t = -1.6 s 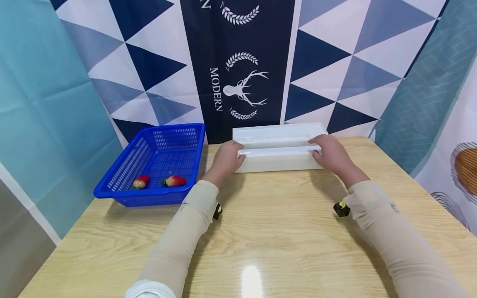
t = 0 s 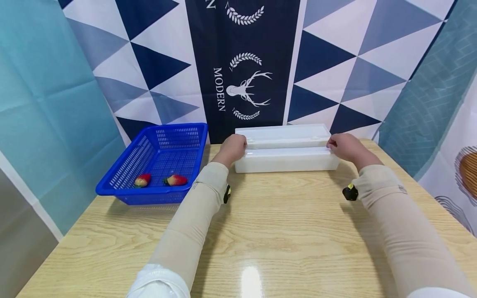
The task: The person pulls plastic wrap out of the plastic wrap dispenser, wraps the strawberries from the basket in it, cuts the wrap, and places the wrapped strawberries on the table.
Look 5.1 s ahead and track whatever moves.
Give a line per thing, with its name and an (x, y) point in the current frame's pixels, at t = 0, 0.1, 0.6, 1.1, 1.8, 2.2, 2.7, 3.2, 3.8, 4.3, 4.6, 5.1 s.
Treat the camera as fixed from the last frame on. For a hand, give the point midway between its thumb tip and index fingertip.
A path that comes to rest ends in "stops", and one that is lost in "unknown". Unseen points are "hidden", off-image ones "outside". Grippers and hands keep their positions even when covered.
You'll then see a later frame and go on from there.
clear plastic wrap: (287, 147) (286, 146) (286, 145) (282, 142) (279, 141) (278, 138) (279, 135) (279, 132) (279, 128) (280, 124) (280, 121) (281, 117)
left hand: (251, 147) (253, 146) (251, 144) (245, 140) (243, 136) (242, 132) (241, 126) (240, 120) (238, 112) (238, 104) (238, 98) (237, 91)
right hand: (337, 147) (336, 145) (335, 142) (329, 138) (330, 136) (332, 131) (333, 125) (336, 119) (338, 109) (342, 101) (343, 95) (346, 86)

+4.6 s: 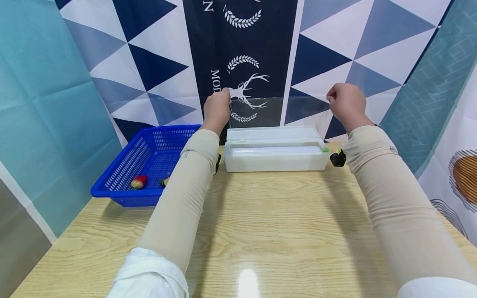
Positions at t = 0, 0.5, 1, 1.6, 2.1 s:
clear plastic wrap: (277, 123) (278, 118) (278, 114) (278, 109) (279, 105)
left hand: (236, 99) (235, 93) (233, 86) (234, 74) (232, 65)
right hand: (338, 97) (341, 88) (342, 78) (347, 67) (352, 58)

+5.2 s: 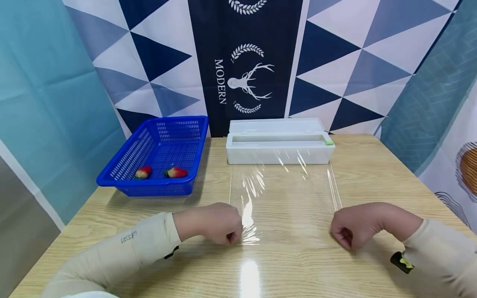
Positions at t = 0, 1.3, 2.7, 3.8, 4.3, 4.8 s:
left hand: (233, 240) (233, 231) (190, 158) (174, 161) (186, 167) (184, 162)
right hand: (363, 247) (319, 214) (303, 217) (304, 214) stops

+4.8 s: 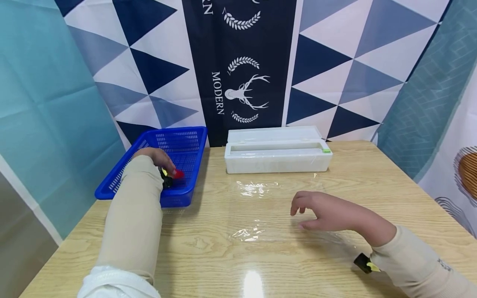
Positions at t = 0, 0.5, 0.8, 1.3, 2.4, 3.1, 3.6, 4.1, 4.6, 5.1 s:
red and yellow strawberry: (177, 175) (176, 148) (177, 145) (188, 147) (238, 178) (275, 207) (289, 213) (290, 214) (289, 214) (287, 211)
left hand: (183, 171) (182, 147) (186, 144) (195, 145) (246, 180) (280, 207) (295, 213) (296, 213) (294, 213) (264, 231)
right hand: (304, 221) (303, 220) (304, 220) (302, 220) (306, 217) (306, 212) (310, 212) (310, 213) (312, 213) (333, 239)

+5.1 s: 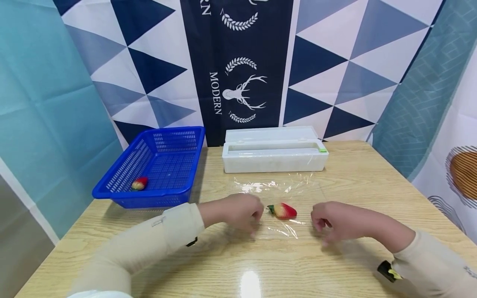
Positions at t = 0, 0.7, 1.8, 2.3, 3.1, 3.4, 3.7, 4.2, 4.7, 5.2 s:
clear plastic wrap: (279, 202) (279, 202) (278, 199) (277, 195) (277, 194) stops
left hand: (262, 230) (233, 241) (235, 225) (236, 208) (236, 202) (236, 206) (237, 206) (237, 209) (237, 204) (276, 214)
right hand: (329, 237) (344, 239) (340, 217) (339, 205) (333, 201) (331, 205) (330, 210) (334, 210) (336, 204) (303, 217)

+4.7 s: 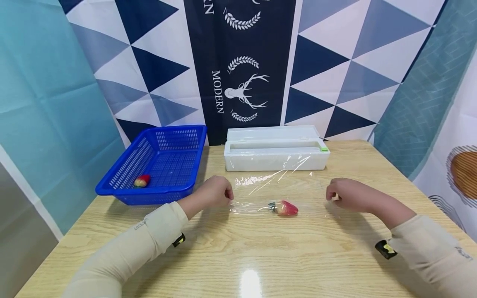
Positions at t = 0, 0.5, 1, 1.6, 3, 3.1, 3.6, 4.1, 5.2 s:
clear plastic wrap: (279, 191) (279, 189) (280, 187) (280, 183) (278, 176) (279, 176) (278, 174) (278, 171) (278, 175)
red and yellow strawberry: (285, 209) (285, 210) (284, 209) (284, 204) (282, 196) (282, 195) (280, 189) (278, 182) (279, 180)
left hand: (238, 202) (278, 212) (277, 209) (277, 204) (279, 197) (278, 195) (275, 187) (273, 182) (249, 179)
right hand: (337, 203) (304, 215) (303, 209) (299, 201) (295, 198) (295, 197) (293, 188) (292, 178) (323, 177)

